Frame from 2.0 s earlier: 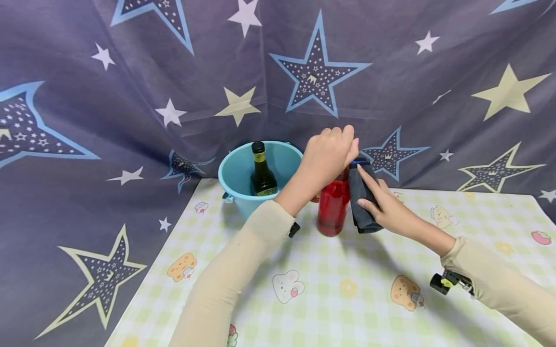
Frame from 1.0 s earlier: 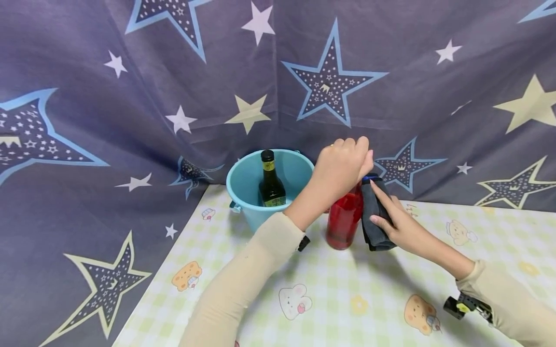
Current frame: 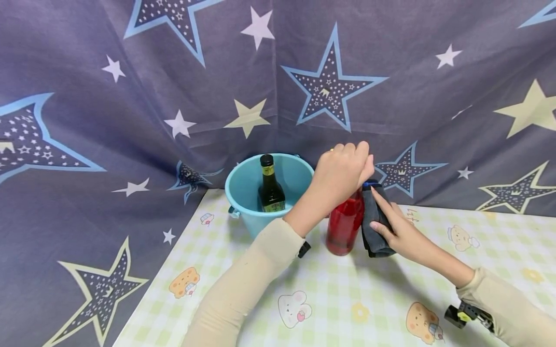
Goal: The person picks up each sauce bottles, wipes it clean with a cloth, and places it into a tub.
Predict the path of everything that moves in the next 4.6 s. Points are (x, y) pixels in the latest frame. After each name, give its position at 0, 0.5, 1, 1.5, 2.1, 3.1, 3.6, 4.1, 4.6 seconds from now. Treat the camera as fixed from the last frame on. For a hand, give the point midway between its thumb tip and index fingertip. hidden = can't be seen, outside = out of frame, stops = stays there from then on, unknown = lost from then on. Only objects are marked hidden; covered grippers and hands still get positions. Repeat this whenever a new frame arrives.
dark gray folded cloth: (376, 221) (375, 225) (373, 230) (373, 233) (373, 238) (373, 242) stops
right hand: (363, 205) (360, 209) (358, 215) (355, 219) (354, 224) (352, 230) stops

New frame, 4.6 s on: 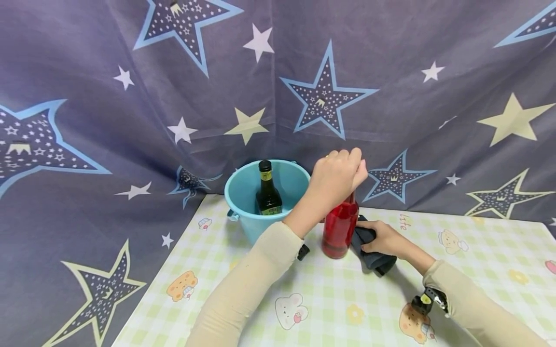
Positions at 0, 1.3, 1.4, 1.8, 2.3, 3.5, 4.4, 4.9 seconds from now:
dark gray folded cloth: (370, 248) (395, 180) (398, 176) (367, 190) (363, 192) (364, 207) stops
right hand: (349, 235) (396, 167) (399, 163) (366, 176) (361, 179) (355, 189) (354, 186) (355, 191)

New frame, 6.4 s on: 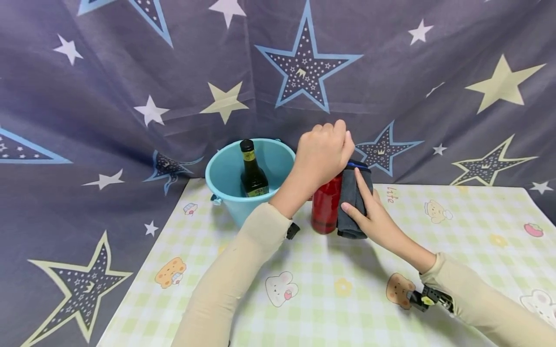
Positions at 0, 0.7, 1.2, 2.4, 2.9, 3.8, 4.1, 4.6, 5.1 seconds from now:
dark gray folded cloth: (354, 201) (352, 206) (355, 205) (355, 204) (355, 205) (353, 215) (353, 217) (353, 221) (353, 225)
right hand: (341, 185) (342, 188) (341, 191) (340, 191) (340, 191) (337, 200) (336, 203) (335, 206) (334, 210)

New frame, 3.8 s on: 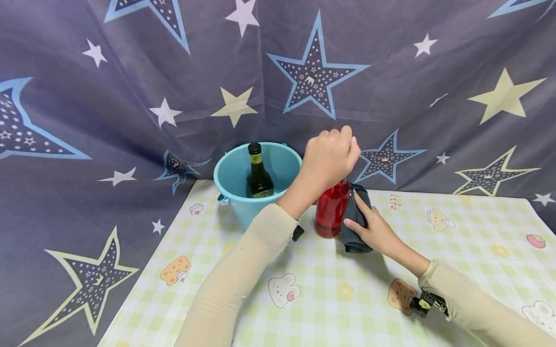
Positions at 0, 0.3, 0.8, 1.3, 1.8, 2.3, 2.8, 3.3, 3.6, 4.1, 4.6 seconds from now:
dark gray folded cloth: (357, 219) (357, 221) (357, 225) (356, 229) (356, 230) (356, 232) (357, 231) (366, 220) (372, 196) (389, 159) (377, 168)
right hand: (341, 204) (340, 207) (339, 210) (338, 214) (337, 216) (336, 218) (336, 219) (346, 216) (349, 185) (380, 146) (370, 154)

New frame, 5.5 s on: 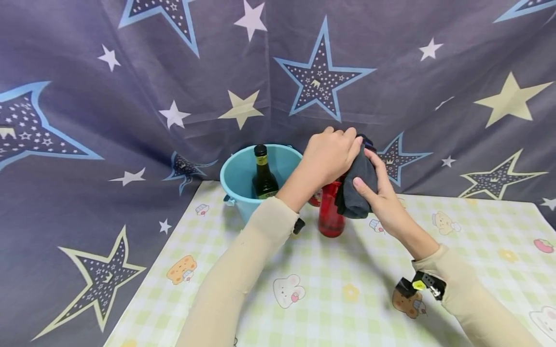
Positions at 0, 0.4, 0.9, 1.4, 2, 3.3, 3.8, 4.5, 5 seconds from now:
dark gray folded cloth: (357, 180) (356, 186) (355, 187) (355, 187) (355, 187) (358, 198) (361, 203) (362, 208) (361, 208)
right hand: (352, 163) (350, 168) (349, 170) (350, 170) (349, 170) (348, 185) (349, 191) stops

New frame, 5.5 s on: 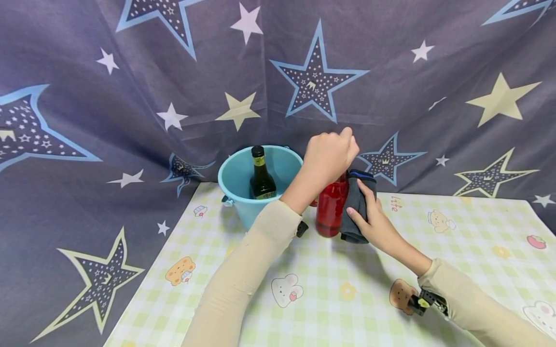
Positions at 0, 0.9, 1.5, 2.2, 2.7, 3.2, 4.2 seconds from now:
dark gray folded cloth: (357, 208) (357, 211) (356, 215) (356, 221) stops
right hand: (345, 194) (345, 197) (343, 200) (340, 207) (339, 213) (339, 215) (345, 213)

